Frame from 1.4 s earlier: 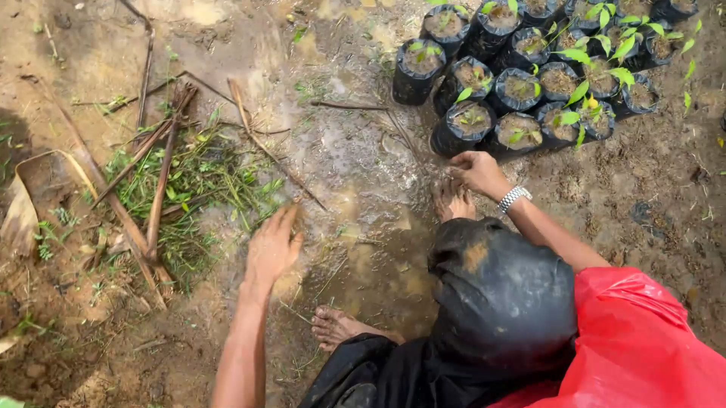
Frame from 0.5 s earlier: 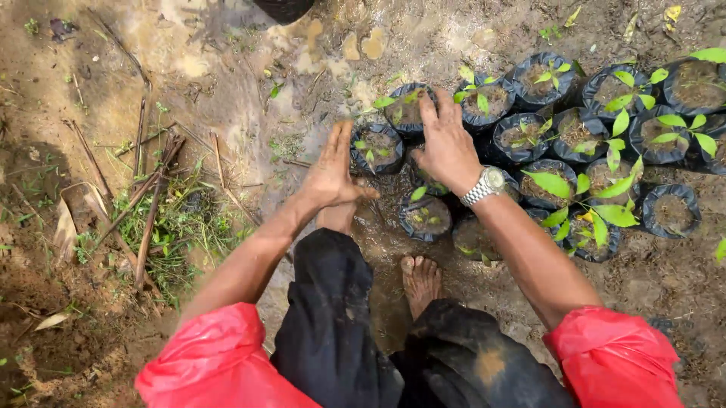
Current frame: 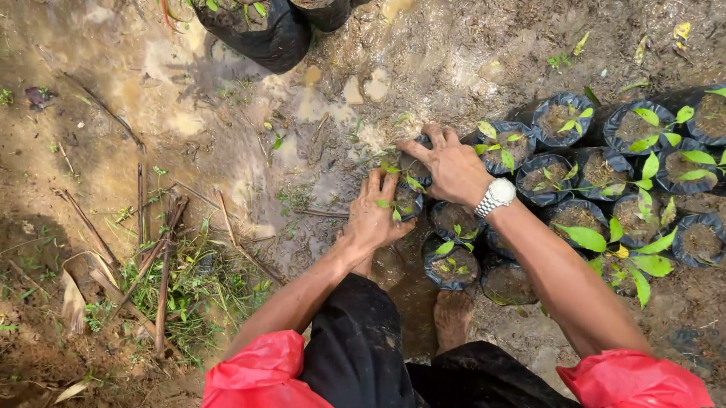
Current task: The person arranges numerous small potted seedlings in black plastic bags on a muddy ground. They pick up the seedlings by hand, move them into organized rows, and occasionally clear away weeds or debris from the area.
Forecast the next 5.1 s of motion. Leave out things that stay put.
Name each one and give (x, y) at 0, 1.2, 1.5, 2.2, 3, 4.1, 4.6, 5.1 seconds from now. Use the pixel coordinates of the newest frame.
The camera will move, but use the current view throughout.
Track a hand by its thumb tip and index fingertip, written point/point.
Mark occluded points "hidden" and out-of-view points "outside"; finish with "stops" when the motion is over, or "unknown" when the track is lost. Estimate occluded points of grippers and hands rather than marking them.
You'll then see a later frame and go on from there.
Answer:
seedling in black plastic bag: (403, 198) (343, 39) (348, 29) (347, 23) stops
seedling in black plastic bag: (417, 162) outside outside outside stops
seedling in black plastic bag: (505, 147) (505, 147) (505, 147) (495, 147) (468, 47) outside stops
seedling in black plastic bag: (560, 120) (560, 120) (560, 120) (560, 120) (560, 120) (530, 123) (526, 117) (418, 43)
seedling in black plastic bag: (457, 219) (457, 219) (457, 219) (457, 219) (467, 217) (377, 74) (385, 67) (383, 68)
left hand: (410, 226)/(397, 171) (334, 55)/(318, 73) (348, 48)/(320, 64) (420, 240)/(452, 185) (436, 219)/(489, 203) (390, 112)/(338, 78) (400, 77)/(358, 93) (393, 79)/(397, 104)
right hand: (433, 189)/(399, 143) (387, 21)/outside (383, 14)/outside (498, 185)/(490, 108) (467, 78)/outside (509, 134)/(543, 67) (509, 133)/(528, 86) (423, 67)/(416, 1)

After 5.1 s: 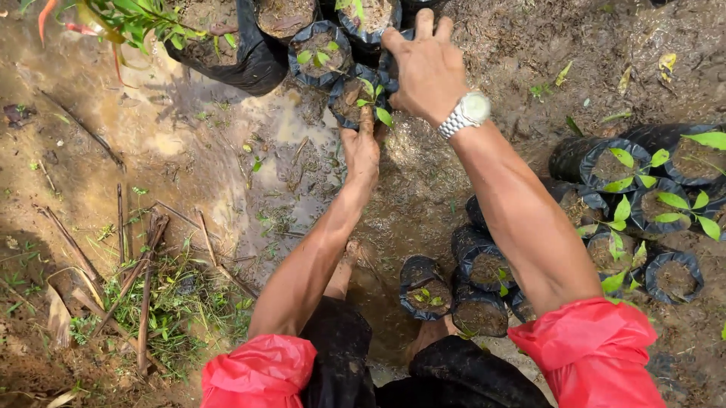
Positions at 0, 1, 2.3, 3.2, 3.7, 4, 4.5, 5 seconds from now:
seedling in black plastic bag: (425, 290) (436, 294) (465, 23) stops
seedling in black plastic bag: (481, 212) (499, 219) (511, 211) (524, 132) (526, 133) (566, 36) outside outside
left hand: (368, 111)/(373, 135) (423, 321)/(454, 275) (471, 138)/(527, 50) (491, 168)/(494, 100) (484, 156)/(505, 102) (448, 151)/(453, 121) (447, 156)/(455, 127) (473, 122)/(486, 95)
right hand: (396, 103)/(387, 37) (504, 200)/(493, 178) (500, 225)/(488, 188) (528, 97)/(539, 99) (555, 109)/(523, 120) (606, 24)/(547, 31) (579, 11)/(549, 25) outside

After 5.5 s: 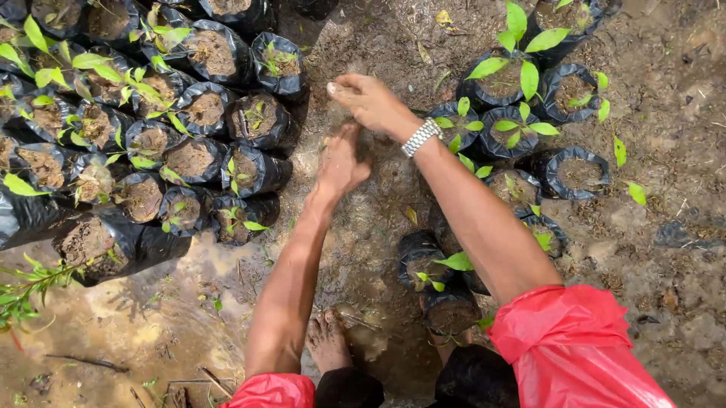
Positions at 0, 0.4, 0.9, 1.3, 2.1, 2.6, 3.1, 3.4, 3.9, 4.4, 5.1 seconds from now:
seedling in black plastic bag: (454, 125) (454, 125) (458, 123) (394, 74) (284, 9) (284, 19) (278, 16) (271, 19) (278, 20) stops
left hand: (365, 157)/(366, 141) (416, 164)/(436, 100) (473, 154)/(450, 99) (409, 95)/(390, 43) (301, 1)/outside (366, 53)/(365, 27) (333, 34)/(329, 12) (330, 41)/(320, 8) (379, 73)/(371, 34) (343, 111)/(329, 78) (423, 211)/(428, 148)
right hand: (335, 101)/(332, 91) (501, 69)/(495, 55) (500, 103)/(500, 86) (441, 95)/(442, 74) outside/(310, 2) (399, 65)/(402, 55) (402, 102)/(406, 88) (435, 109)/(435, 96) (406, 130)/(413, 112) (411, 166)/(421, 147) (428, 129)/(441, 116)

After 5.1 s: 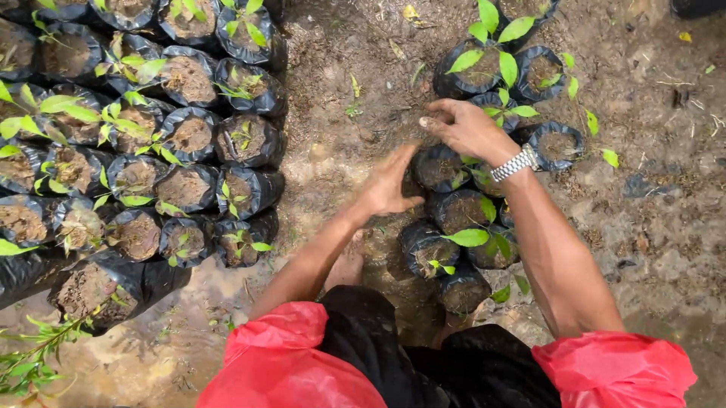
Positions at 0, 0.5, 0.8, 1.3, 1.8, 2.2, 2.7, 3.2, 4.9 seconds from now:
seedling in black plastic bag: (440, 168) (435, 168) (339, 225) (293, 241) (294, 234) (297, 244) stops
seedling in black plastic bag: (430, 250) (430, 250) (430, 250) (433, 238) (402, 244) (363, 214) (350, 209) (293, 183) hidden
large-leaved seedling in black plastic bag: (465, 213) (465, 213) (465, 213) (465, 213) (465, 213) (465, 213) (465, 213) (465, 213) (338, 165)
left hand: (421, 201)/(418, 141) (439, 195)/(427, 144) (365, 240)/(320, 208) (317, 237)/(277, 237) (299, 240)/(291, 243) (333, 272)/(335, 283) (347, 230)/(347, 248) (279, 198)/(275, 208) (371, 172)/(351, 128)
right hand: (422, 126)/(429, 111) (415, 136)/(447, 150) (352, 193)/(355, 185) (392, 237)/(413, 224) (380, 233)/(375, 215) (361, 186)/(375, 178) (370, 193)/(371, 187) (312, 180)/(321, 178) (500, 134)/(511, 129)

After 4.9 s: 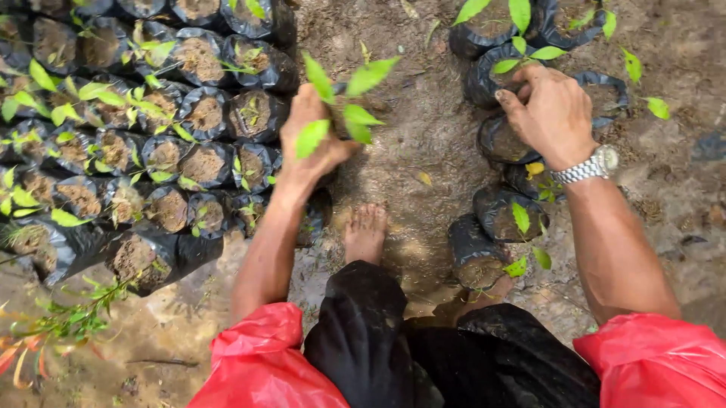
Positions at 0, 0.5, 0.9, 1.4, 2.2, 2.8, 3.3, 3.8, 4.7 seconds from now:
large-leaved seedling in black plastic bag: (326, 138) (302, 127) stops
seedling in black plastic bag: (499, 77) (492, 72) (475, 77) (298, 67) (299, 73) (307, 74) stops
large-leaved seedling in black plastic bag: (485, 25) (485, 25) (485, 25) (485, 25) (484, 22) outside (294, 9) (302, 17) (302, 17)
seedling in black plastic bag: (569, 16) (569, 16) (569, 16) (569, 16) (569, 16) (569, 16) (569, 16) (559, 14) outside
left hand: (359, 143)/(333, 98) (302, 153)/(294, 97) (288, 144)/(284, 85) (216, 73)/(216, 45) (336, 88)/(337, 79) outside outside (415, 100)/(415, 88) (422, 137)/(418, 100)
right hand: (500, 93)/(516, 86) (465, 101)/(529, 31) (464, 104)/(486, 47) (322, 87)/(294, 40) (443, 28)/(518, 40) (335, 19)/outside (405, 30)/(445, 33) (513, 14)/(582, 53) outside

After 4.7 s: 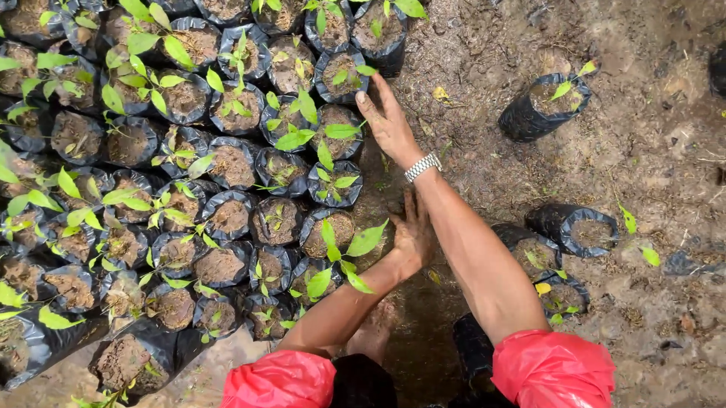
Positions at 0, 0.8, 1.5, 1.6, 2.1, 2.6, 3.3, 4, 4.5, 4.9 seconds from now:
seedling in black plastic bag: (380, 34) (380, 34) (387, 37) (386, 35) (389, 26) (391, 1) (405, 4) hidden hidden hidden
seedling in black plastic bag: (529, 254) (529, 254) (529, 254) (529, 254) (529, 254) (529, 254) (529, 254) (529, 254) (532, 251) (515, 237)
left hand: (435, 238)/(432, 203) (410, 115)/(387, 92) (419, 97)/(388, 81) (408, 93)/(384, 87) (431, 79)/(380, 84) (424, 62)/(369, 63) (401, 26)/(369, 48) (447, 234)/(428, 225) (554, 404)/(476, 391) (488, 353)/(461, 353)
right hand: (359, 99)/(373, 72) (502, 183)/(505, 173) (524, 173)/(527, 169) (520, 135)/(517, 138) outside outside outside/(491, 16) (576, 164)/(560, 160) (595, 264)/(520, 261) (562, 258)/(505, 255)

